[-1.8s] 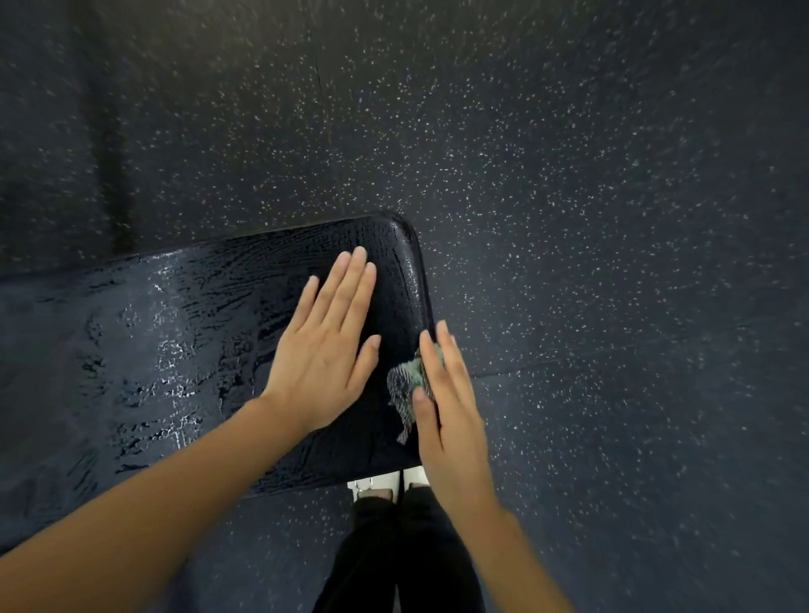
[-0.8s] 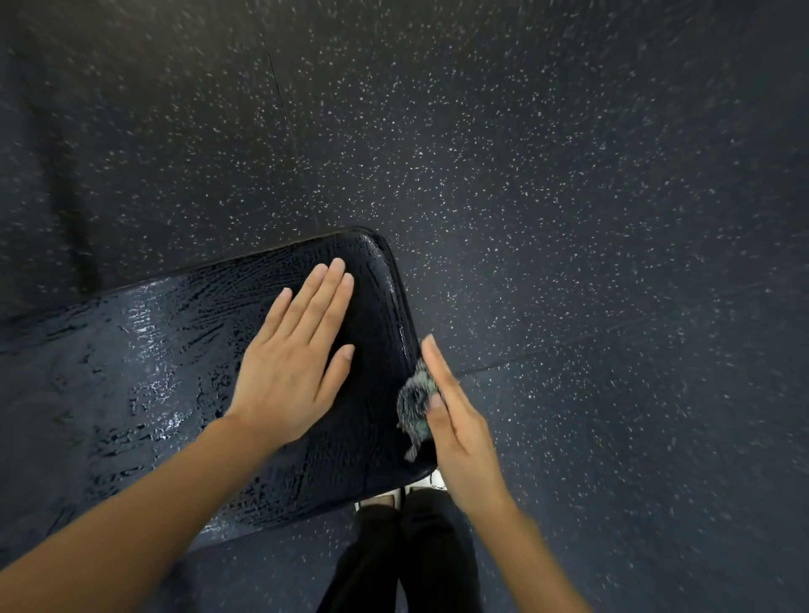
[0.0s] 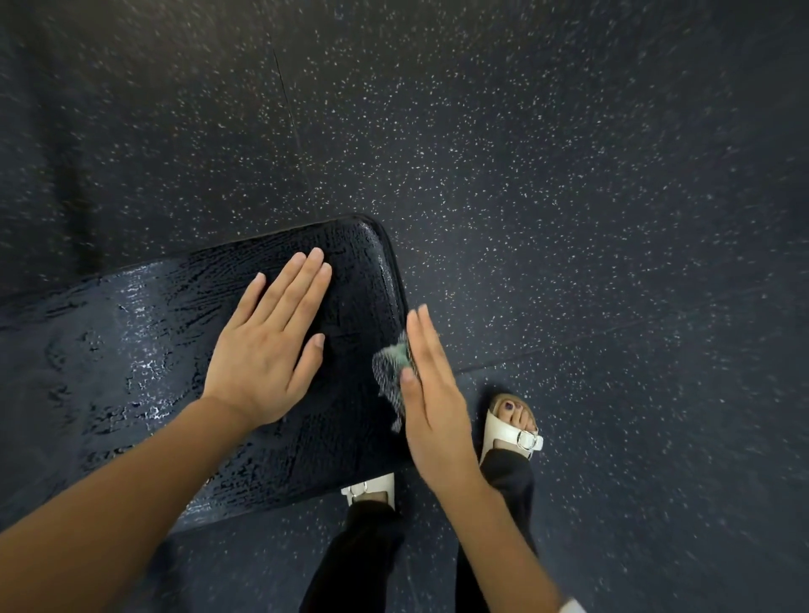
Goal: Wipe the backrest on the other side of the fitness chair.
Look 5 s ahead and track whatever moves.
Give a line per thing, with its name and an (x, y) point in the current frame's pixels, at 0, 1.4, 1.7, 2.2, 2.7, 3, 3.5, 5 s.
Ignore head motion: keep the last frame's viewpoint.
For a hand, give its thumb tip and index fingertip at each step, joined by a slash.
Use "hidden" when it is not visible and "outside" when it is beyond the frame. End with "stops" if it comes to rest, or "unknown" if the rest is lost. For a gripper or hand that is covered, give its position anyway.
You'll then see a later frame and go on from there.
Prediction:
green-grey cleaning cloth: (393, 369) (370, 240) (289, 263) (302, 257) (285, 253) (203, 265) (226, 249) (62, 301)
left hand: (319, 328)/(319, 264) (292, 295)/(231, 262) (288, 293)/(225, 268) (283, 292)/(208, 285) (274, 291)/(204, 290) (234, 288)/(168, 297) (125, 291)/(57, 316) (92, 311)/(29, 330)
right hand: (407, 360)/(413, 310) (381, 284)/(335, 248) (286, 250)/(247, 230) (304, 245)/(256, 241) (279, 246)/(228, 227) (196, 261)/(144, 238) (234, 250)/(175, 244) (42, 286)/(7, 286)

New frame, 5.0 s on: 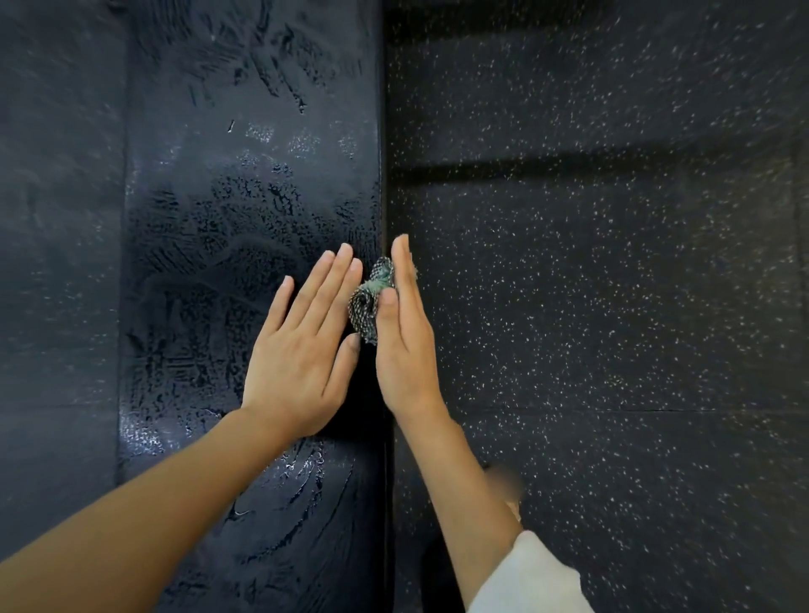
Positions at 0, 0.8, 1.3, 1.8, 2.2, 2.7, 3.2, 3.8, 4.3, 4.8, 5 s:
green-grey cleaning cloth: (372, 296) (377, 342) (379, 258) (376, 302) (382, 175) (373, 248) (379, 167) (366, 155) (368, 70) (372, 128) (371, 126)
left hand: (353, 325)/(351, 259) (305, 243)/(314, 180) (305, 244)/(315, 177) (307, 242)/(315, 174) (307, 244)/(316, 175) (309, 245)/(316, 176) (311, 245)/(315, 178) (315, 232)/(318, 163) (324, 184)/(331, 122) (330, 135)/(334, 74) (329, 109)/(339, 49)
right hand: (387, 286)/(403, 240) (386, 334)/(397, 282) (385, 257)/(400, 214) (382, 294)/(397, 245) (390, 164)/(399, 128) (379, 246)/(394, 198) (386, 154)/(397, 116) (370, 154)/(389, 106) (375, 57)/(387, 13) (376, 127)/(388, 87) (376, 120)/(388, 81)

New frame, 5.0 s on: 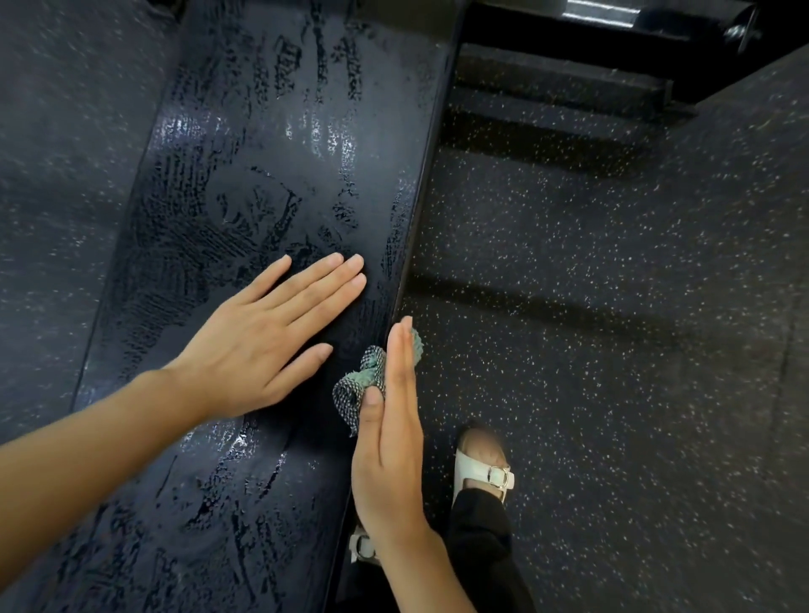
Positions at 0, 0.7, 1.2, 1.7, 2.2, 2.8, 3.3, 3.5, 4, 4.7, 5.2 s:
green-grey cleaning cloth: (368, 379) (403, 241) (399, 254) (415, 184) (403, 228) (439, 86) (416, 162) (424, 147) (443, 76) (437, 104) (459, 12)
left hand: (330, 334)/(357, 270) (320, 313)/(356, 245) (322, 315)/(349, 237) (321, 318)/(347, 237) (321, 322)/(348, 238) (320, 323)/(348, 240) (334, 294)/(356, 217) (352, 250)/(366, 172) (357, 239)/(367, 163) (406, 47)/outside (406, 46)/outside
right hand: (374, 379)/(400, 323) (407, 246)/(433, 201) (402, 255)/(432, 206) (420, 188)/(446, 147) (407, 230)/(437, 180) (450, 74)/(472, 47) (419, 166)/(449, 116) (428, 146)/(454, 100) (450, 75)/(475, 37) (439, 104)/(460, 60) outside

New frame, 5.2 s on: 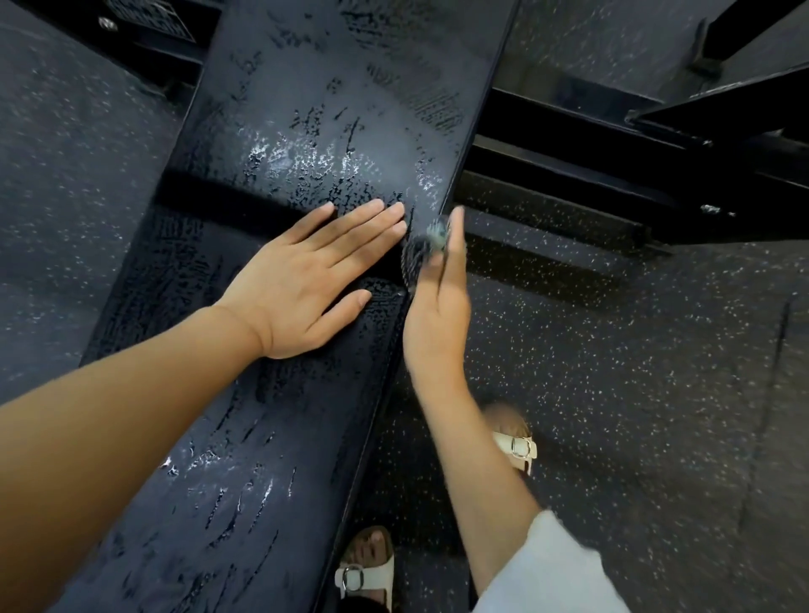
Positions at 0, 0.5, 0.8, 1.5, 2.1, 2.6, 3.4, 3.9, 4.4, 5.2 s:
green-grey cleaning cloth: (427, 246) (405, 316) (442, 192) (425, 246) (433, 219) (439, 193) (435, 205) (466, 125) (450, 181) (492, 59)
left hand: (367, 285)/(396, 219) (367, 283)/(393, 215) (365, 286)/(393, 216) (365, 287)/(394, 217) (361, 290)/(392, 217) (361, 289)/(392, 217) (363, 295)/(392, 221) (384, 263)/(411, 175) (417, 158)/(445, 89) (447, 86)/(469, 14)
right hand: (434, 245)/(461, 208) (410, 316)/(435, 269) (454, 192)/(478, 154) (429, 243)/(462, 201) (428, 218)/(460, 177) (446, 188)/(471, 145) (432, 206)/(464, 154) (468, 127)/(496, 74) (451, 179)/(484, 121) (489, 62)/(526, 4)

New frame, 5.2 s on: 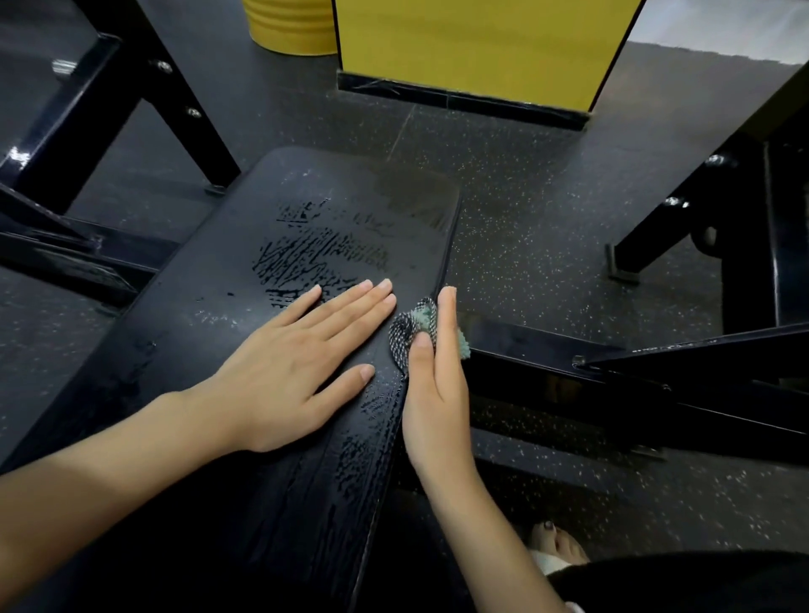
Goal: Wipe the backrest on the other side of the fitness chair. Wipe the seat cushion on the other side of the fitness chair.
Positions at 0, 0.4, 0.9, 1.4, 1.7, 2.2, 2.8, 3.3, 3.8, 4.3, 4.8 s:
green-grey cleaning cloth: (421, 329) (420, 316) (437, 241) (441, 242) (453, 183) (442, 240) (366, 247) (403, 258) (311, 244) (241, 224) (259, 190)
left hand: (372, 363)/(393, 293) (384, 326)/(405, 265) (392, 308)/(412, 251) (397, 297)/(417, 240) (399, 293)/(418, 239) (401, 293)/(417, 231) (324, 290)/(329, 219) (426, 261)/(418, 198) (305, 260)/(316, 202) (242, 235)/(242, 180) (262, 191)/(254, 147)
right hand: (418, 332)/(447, 283) (419, 316)/(444, 270) (445, 241)/(462, 212) (449, 237)/(461, 210) (462, 181)/(471, 163) (440, 239)/(445, 203) (348, 278)/(334, 223) (442, 251)/(433, 198) (384, 259)/(372, 204) (294, 278)/(285, 235) (278, 266)/(275, 229)

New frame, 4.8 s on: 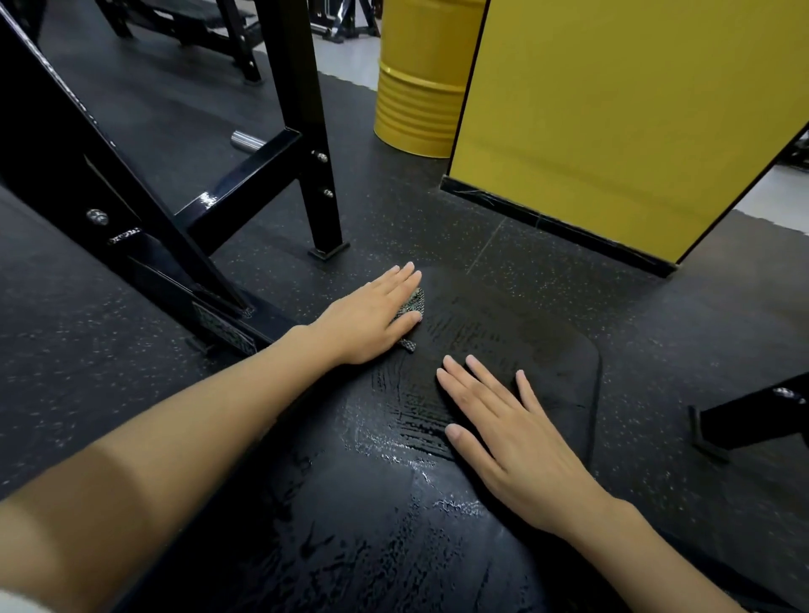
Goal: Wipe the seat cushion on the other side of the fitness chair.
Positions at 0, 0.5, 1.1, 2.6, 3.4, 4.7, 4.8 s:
green-grey cleaning cloth: (410, 307) (418, 292) (408, 309) (401, 311) (355, 358) (340, 375) (342, 373)
left hand: (415, 311)/(415, 267) (423, 302)/(414, 256) (403, 313)/(408, 271) (398, 315)/(408, 276) (349, 370)/(361, 315) (326, 387)/(342, 332) (329, 383)/(345, 330)
right hand: (453, 420)/(435, 363) (421, 371)/(407, 325) (420, 369)/(403, 327) (419, 370)/(402, 328) (419, 372)/(403, 328) (368, 470)/(353, 401) (370, 468)/(354, 402)

